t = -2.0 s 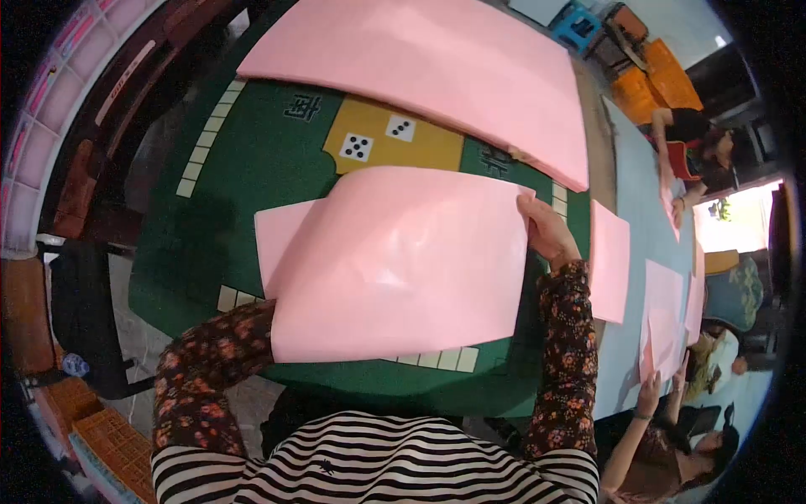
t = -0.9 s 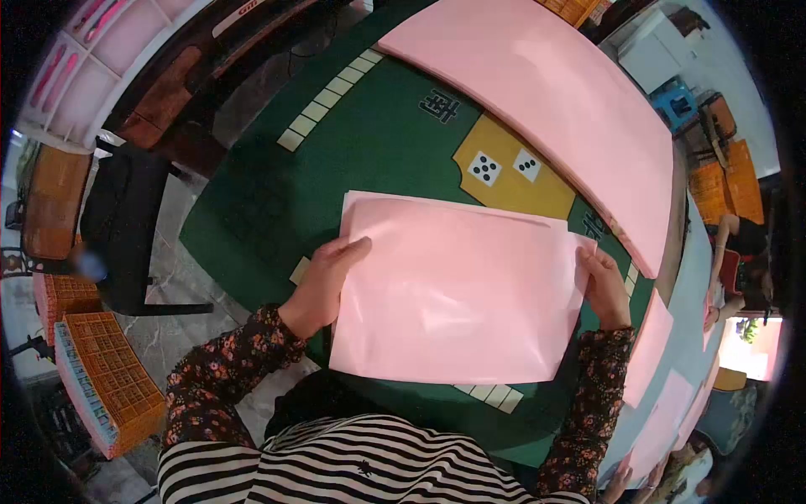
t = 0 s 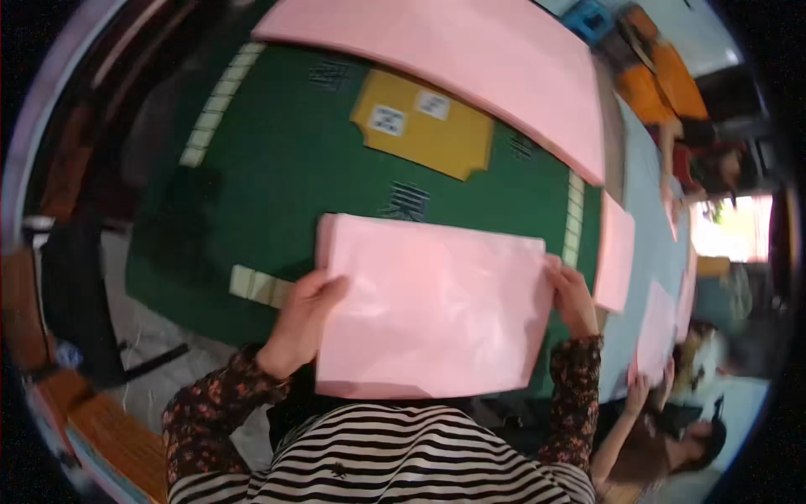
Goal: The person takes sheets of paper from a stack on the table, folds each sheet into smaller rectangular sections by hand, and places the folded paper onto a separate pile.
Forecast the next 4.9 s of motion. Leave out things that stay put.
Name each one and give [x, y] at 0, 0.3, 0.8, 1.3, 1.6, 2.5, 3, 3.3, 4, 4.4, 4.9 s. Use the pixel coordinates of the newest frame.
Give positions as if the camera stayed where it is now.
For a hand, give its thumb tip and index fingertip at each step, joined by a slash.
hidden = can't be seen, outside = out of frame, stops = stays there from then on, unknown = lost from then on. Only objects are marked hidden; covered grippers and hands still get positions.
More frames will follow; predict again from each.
folded pink paper sheets: [435, 309] [440, 308] [460, 322] [446, 316] [438, 315] [447, 317] [462, 325] [466, 325] [482, 330] [477, 334] [461, 327]
left hand: [344, 277]/[356, 276] [334, 272]/[345, 266] [395, 249]/[398, 249] [347, 249]/[343, 220] [346, 248]/[341, 213] [463, 336]/[485, 301] [453, 332]/[481, 302] [453, 331]/[479, 302] [455, 331]/[477, 301] [468, 329]/[503, 304] [501, 285]/[500, 261]
right hand: [550, 261]/[539, 264] [545, 250]/[533, 251] [562, 306]/[551, 299] [551, 287]/[540, 291] [547, 289]/[537, 290] [550, 289]/[541, 299] [572, 298]/[551, 300] [552, 316]/[551, 304] [567, 311]/[559, 298] [562, 310]/[553, 294] [560, 308]/[552, 293]

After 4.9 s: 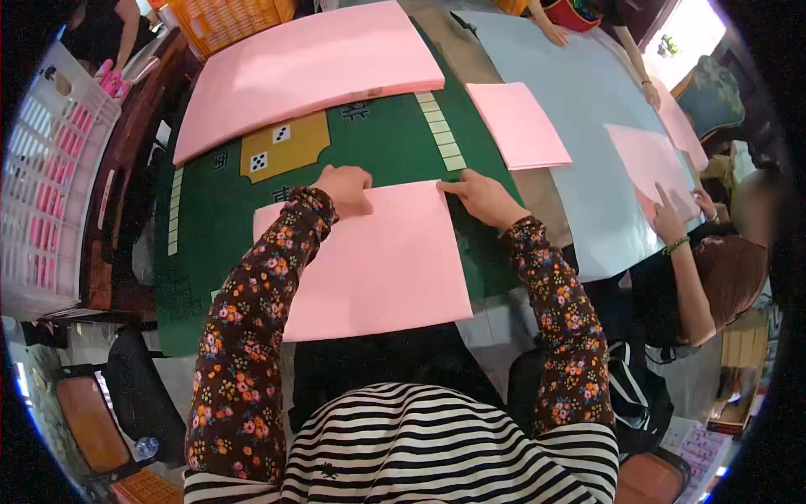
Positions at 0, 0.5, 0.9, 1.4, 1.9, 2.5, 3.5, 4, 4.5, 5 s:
folded pink paper sheets: [365, 258] [372, 255] [363, 233] [359, 228] [353, 229] [353, 234] [343, 240] [357, 232] [367, 219] [370, 226]
left hand: [367, 206]/[360, 191] [372, 197]/[368, 195] [330, 181]/[325, 183] [321, 213]/[316, 189] [347, 260]/[341, 228] [351, 258]/[343, 227] [406, 309]/[396, 276] [468, 291]/[462, 265] [469, 287]/[467, 257] [475, 255]/[472, 248]
right hand: [460, 193]/[440, 187] [447, 167]/[443, 161] [417, 145]/[422, 148] [417, 147]/[423, 145] [360, 284]/[356, 240] [435, 296]/[440, 252] [438, 296]/[440, 254] [470, 260]/[454, 242] [432, 154]/[418, 141] [464, 173]/[451, 156]

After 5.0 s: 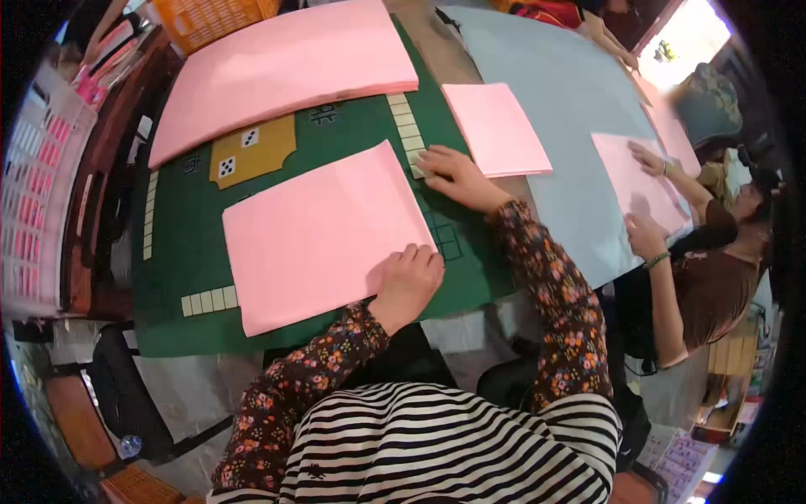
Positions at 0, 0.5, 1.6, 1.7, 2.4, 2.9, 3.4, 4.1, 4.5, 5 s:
folded pink paper sheets: [327, 239] [313, 256] [307, 283] [296, 274] [275, 242] [273, 246] [278, 244] [292, 243] [300, 243] [299, 243]
left hand: [437, 270]/[433, 264] [420, 313]/[422, 301] [359, 272]/[365, 239] [359, 273]/[364, 239] [262, 306]/[243, 278] [267, 312]/[262, 305] [274, 295]/[255, 260] unknown
right hand: [430, 182]/[417, 164] [423, 224]/[404, 213] [372, 309]/[354, 307] [358, 283]/[340, 283] [292, 190]/[294, 189] [285, 194]/[285, 194] [289, 195]/[288, 195] [283, 187]/[270, 180] [300, 301]/[285, 275] [305, 323]/[295, 285]

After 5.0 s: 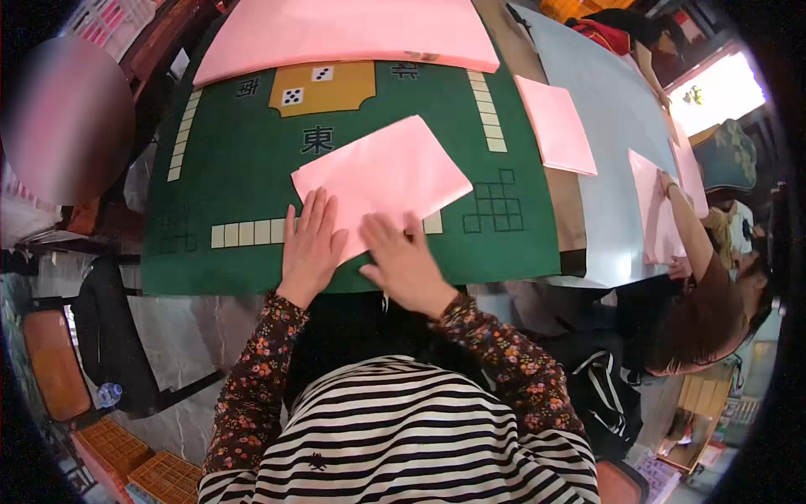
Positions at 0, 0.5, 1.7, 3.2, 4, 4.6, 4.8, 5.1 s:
folded pink paper sheets: [382, 183] [378, 188] [364, 193] [374, 184] [370, 184] [369, 186] [370, 189] [378, 194]
left hand: [342, 232]/[332, 197] [333, 228]/[326, 198] [315, 219]/[322, 202] [304, 171]/[299, 169] [286, 174]/[283, 173] [285, 195]/[283, 188] [278, 178]/[271, 183] [297, 191]/[285, 185]
right hand: [371, 269]/[371, 225] [431, 245]/[432, 229] [327, 295]/[323, 253] [334, 292]/[327, 253] [333, 290]/[325, 251] [332, 291]/[325, 253] [333, 291]/[326, 253] [350, 301]/[339, 265]

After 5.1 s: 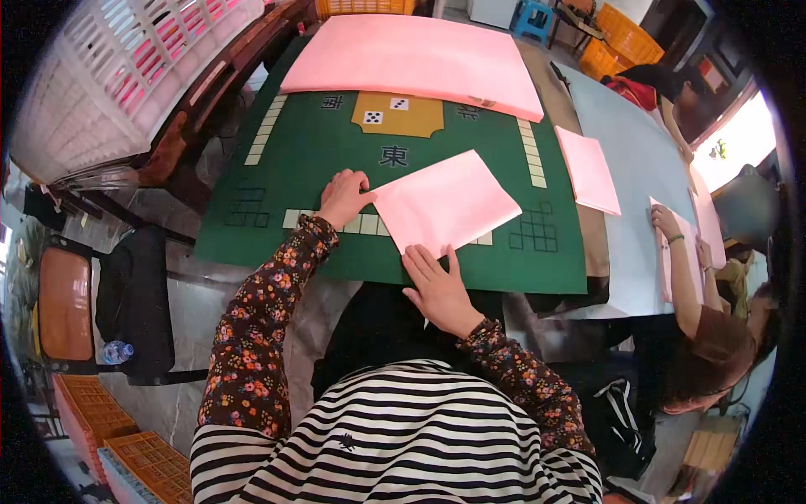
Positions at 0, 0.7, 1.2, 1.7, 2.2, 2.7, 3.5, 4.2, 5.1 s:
folded pink paper sheets: [445, 204] [457, 226] [529, 290] [606, 176] [590, 170] [589, 170] [592, 174] [590, 151] [590, 151]
large flat pink paper sheets: [416, 55] [416, 55] [416, 55] [416, 55] [416, 55] [416, 55] [416, 55] [416, 55] [429, 79]
left hand: [374, 193]/[363, 187] [390, 258]/[376, 257] [489, 259]/[503, 267] [583, 145]/[587, 148] [556, 127]/[551, 131] [563, 141]/[559, 147] [575, 140]/[566, 148] [526, 107]/[522, 98] [519, 95]/[518, 90]
right hand: [409, 290]/[407, 256] [472, 287]/[461, 292] [586, 323]/[576, 329] [641, 213]/[635, 216] [622, 201]/[617, 205] [619, 203]/[615, 208] [621, 213]/[620, 220] [603, 151]/[600, 157] [537, 88]/[538, 95]

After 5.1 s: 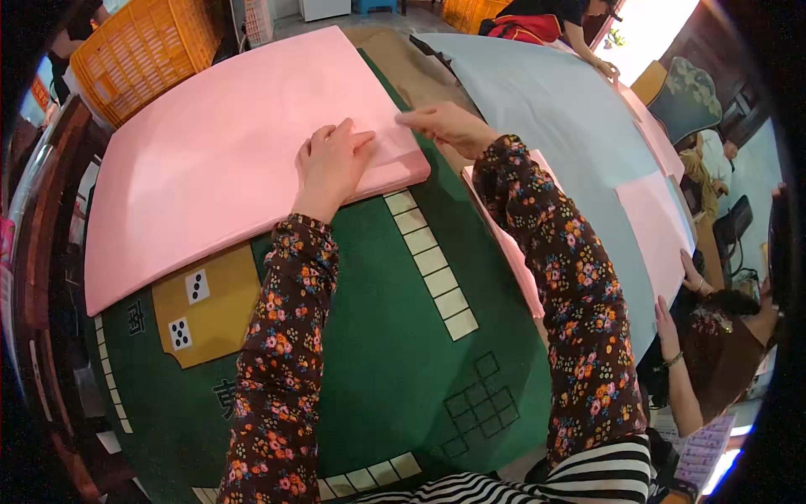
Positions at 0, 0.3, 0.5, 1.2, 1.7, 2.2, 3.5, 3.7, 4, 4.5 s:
left hand: [372, 148]/[367, 135] [382, 142]/[371, 118] [372, 134]/[363, 120] [376, 156]/[371, 148] [378, 154]/[371, 151] [365, 140]/[348, 102] [391, 157]/[376, 124] [378, 142]/[367, 147] [368, 138]/[352, 148] [368, 137]/[348, 148]
right hand: [400, 119]/[406, 129] [395, 111]/[401, 117] [404, 109]/[403, 117] [393, 135]/[408, 113] [409, 156]/[405, 129] [393, 135]/[397, 92] [408, 120]/[402, 121] [413, 114]/[409, 114] [408, 162]/[414, 117] [396, 129]/[398, 94]

